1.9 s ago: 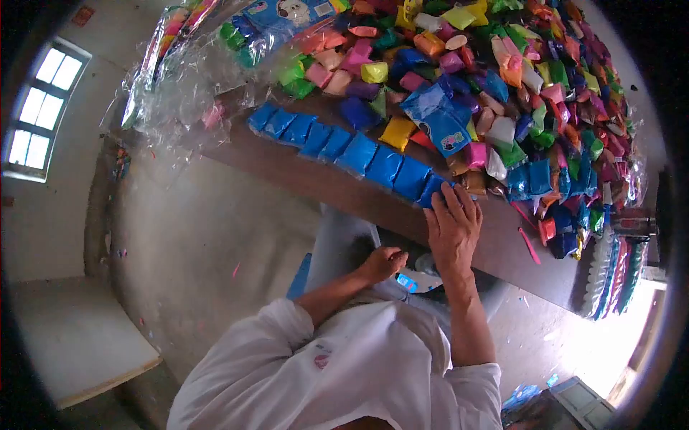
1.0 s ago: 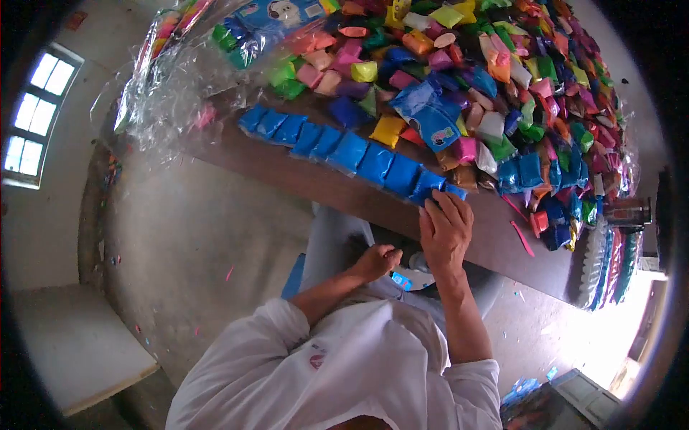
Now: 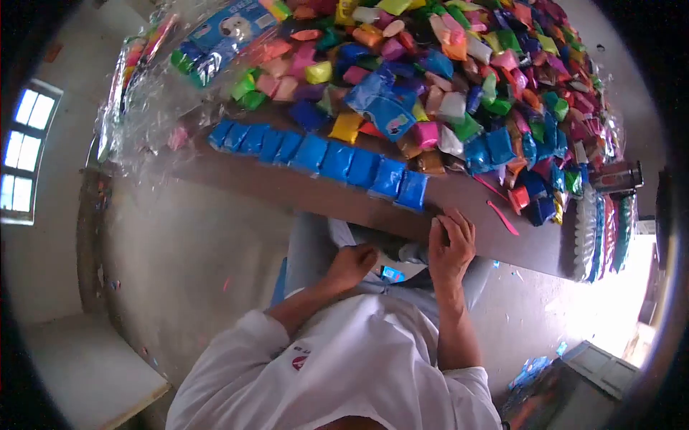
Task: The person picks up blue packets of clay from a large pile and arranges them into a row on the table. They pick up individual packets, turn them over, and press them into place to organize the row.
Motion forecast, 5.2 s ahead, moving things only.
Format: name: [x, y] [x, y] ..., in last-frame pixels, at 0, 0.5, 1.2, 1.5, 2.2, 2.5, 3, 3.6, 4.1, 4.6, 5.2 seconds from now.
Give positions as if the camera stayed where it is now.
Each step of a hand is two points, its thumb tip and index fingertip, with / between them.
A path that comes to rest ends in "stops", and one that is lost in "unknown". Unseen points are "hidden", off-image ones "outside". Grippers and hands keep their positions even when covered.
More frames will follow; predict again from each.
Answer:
blue clay packet: [388, 178] [388, 178] [388, 178] [388, 178] [391, 175] [423, 179] [360, 216] [356, 217] [361, 211] [359, 211] [359, 218]
blue clay packet: [411, 190] [411, 190] [417, 191] [416, 196] [414, 202] [413, 205] [416, 198] stops
left hand: [377, 253]/[370, 259] [395, 229]/[382, 233] [381, 208]/[372, 217] [381, 209]/[370, 219] [378, 207]/[369, 216] [375, 205]/[365, 213] [353, 233]/[362, 253] [340, 217]/[346, 240] [348, 213]/[350, 236] [345, 217]/[348, 233] [349, 224]/[347, 248]
right hand: [439, 223]/[444, 217] [449, 227]/[456, 228] [417, 216]/[422, 202] [423, 226]/[427, 214] [396, 190]/[404, 155] [421, 184]/[439, 164] [377, 214]/[380, 205] [371, 220]/[375, 209] [381, 217]/[382, 204] [374, 211]/[367, 209] [368, 222]/[365, 222]

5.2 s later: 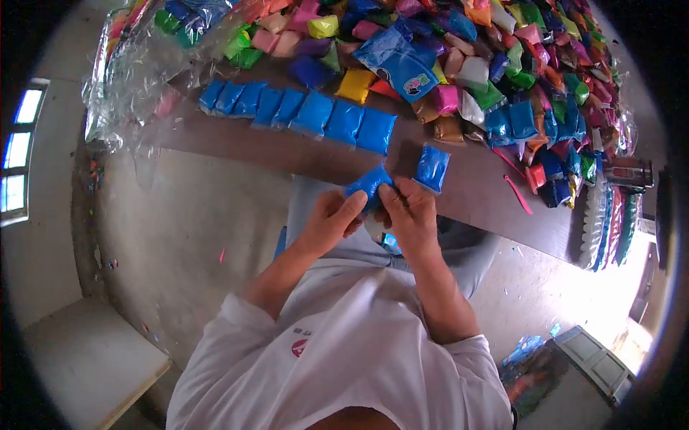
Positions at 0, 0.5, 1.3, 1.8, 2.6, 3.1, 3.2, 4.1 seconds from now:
blue clay packet: [369, 187] [365, 184] [340, 182] [354, 179] [368, 173] stops
lighter blue clay packet: [376, 131] [376, 131] [376, 172] [389, 183] [396, 192] [393, 186] stops
left hand: [359, 194]/[356, 221] [357, 188]/[358, 215] [330, 190]/[336, 213] [345, 186]/[348, 206] [362, 180]/[361, 206] [362, 179]/[363, 202] [365, 180]/[363, 203] [363, 190]/[361, 203]
right hand: [381, 192]/[378, 191] [382, 152]/[386, 123] [386, 190]/[391, 172] [392, 199]/[399, 172] [396, 209]/[406, 205] [395, 205]/[405, 204] [395, 205]/[404, 204] [392, 199]/[402, 198]

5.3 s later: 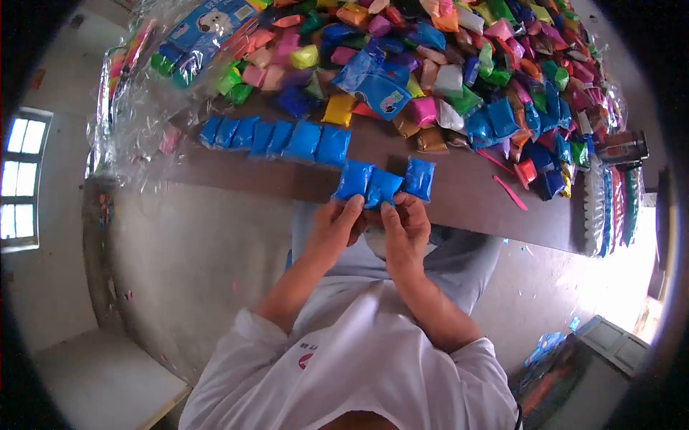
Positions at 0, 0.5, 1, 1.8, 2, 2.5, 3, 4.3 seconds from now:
blue clay packet: [354, 181] [366, 156] [363, 160] [359, 165] [361, 157] [360, 151] stops
lighter blue clay packet: [382, 188] [393, 164] [390, 159] stops
left hand: [358, 198]/[359, 217] [373, 171]/[371, 195] [366, 176]/[376, 200] [372, 241]/[375, 224] [368, 243]/[374, 221] [374, 237]/[373, 239] [373, 235]/[369, 241] [379, 235]/[372, 241]
right hand: [388, 207]/[391, 202] [400, 181]/[407, 174] [399, 168]/[404, 164] [347, 222]/[346, 199] [345, 219]/[347, 192] [392, 225]/[395, 212] [415, 194]/[424, 175] [419, 201]/[425, 183]

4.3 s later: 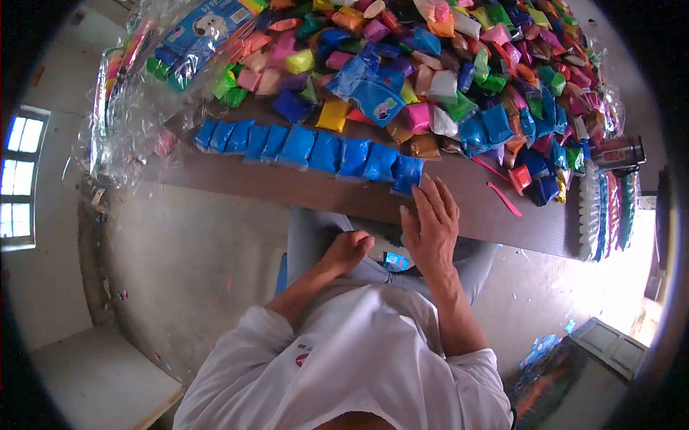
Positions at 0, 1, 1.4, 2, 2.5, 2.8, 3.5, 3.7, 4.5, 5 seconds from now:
blue clay packet: [407, 175] [423, 212] [412, 253] [411, 245] [405, 243] [405, 247] [436, 184] [420, 167] [409, 178] [410, 178]
left hand: [372, 240]/[366, 246] [374, 246]/[369, 253] [411, 250]/[405, 265] [406, 235]/[396, 258] [397, 233]/[395, 258] [398, 235]/[391, 258] [376, 229]/[374, 248] [364, 228]/[363, 243] [369, 229]/[366, 244] [371, 231]/[366, 244]
right hand: [412, 208]/[417, 190] [444, 213]/[435, 211] [428, 248]/[421, 244] [422, 259]/[416, 256] [426, 253]/[418, 252] [423, 251]/[417, 246] [445, 204]/[451, 193] [420, 191]/[421, 176] [409, 191]/[418, 170] [382, 177]/[390, 153]

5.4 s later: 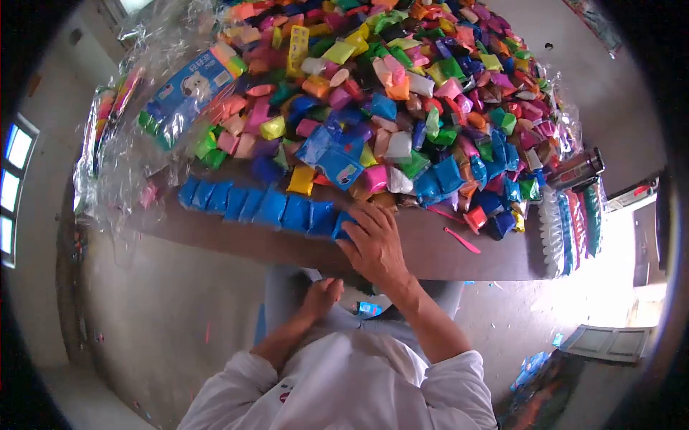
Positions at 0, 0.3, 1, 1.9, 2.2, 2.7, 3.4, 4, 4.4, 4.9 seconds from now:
blue clay packet: hidden hidden hidden [354, 105] [378, 158] [399, 237] stops
right hand: [347, 242]/[349, 222] [372, 255]/[379, 234] [356, 253]/[362, 231] [349, 113]/[354, 109] [394, 158]/[383, 159] [413, 241]/[408, 235] [404, 262]/[405, 251] [401, 258]/[403, 247] [372, 248]/[370, 231] [371, 245]/[370, 230]

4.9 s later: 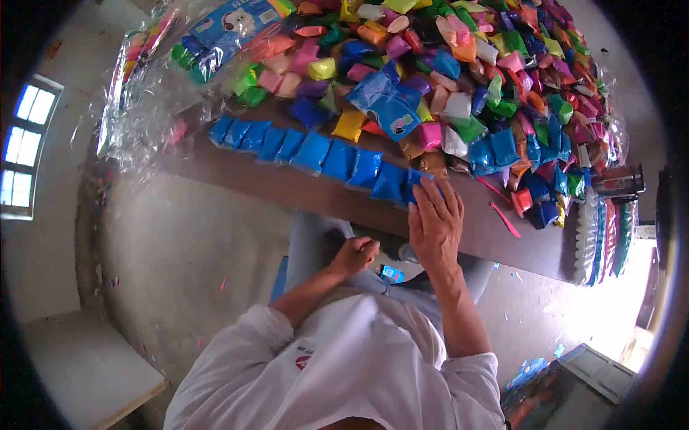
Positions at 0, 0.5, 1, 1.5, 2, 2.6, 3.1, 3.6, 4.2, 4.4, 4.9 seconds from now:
left hand: [377, 243]/[372, 257] [379, 244]/[373, 255] [374, 256]/[380, 245] [373, 248]/[375, 233] [380, 249]/[378, 232] [368, 250]/[369, 243] [374, 243]/[373, 254] [365, 234]/[368, 244] [218, 186]/[222, 199] [217, 158]/[219, 168] [234, 152]/[228, 155]
right hand: [418, 206]/[420, 188] [383, 213]/[389, 191] [354, 255]/[352, 237] [294, 198]/[297, 157] [294, 196]/[298, 160] [273, 196]/[282, 160] [273, 237]/[270, 207] [286, 239]/[287, 211] [289, 230]/[289, 215] [296, 230]/[291, 216] [302, 224]/[304, 224]

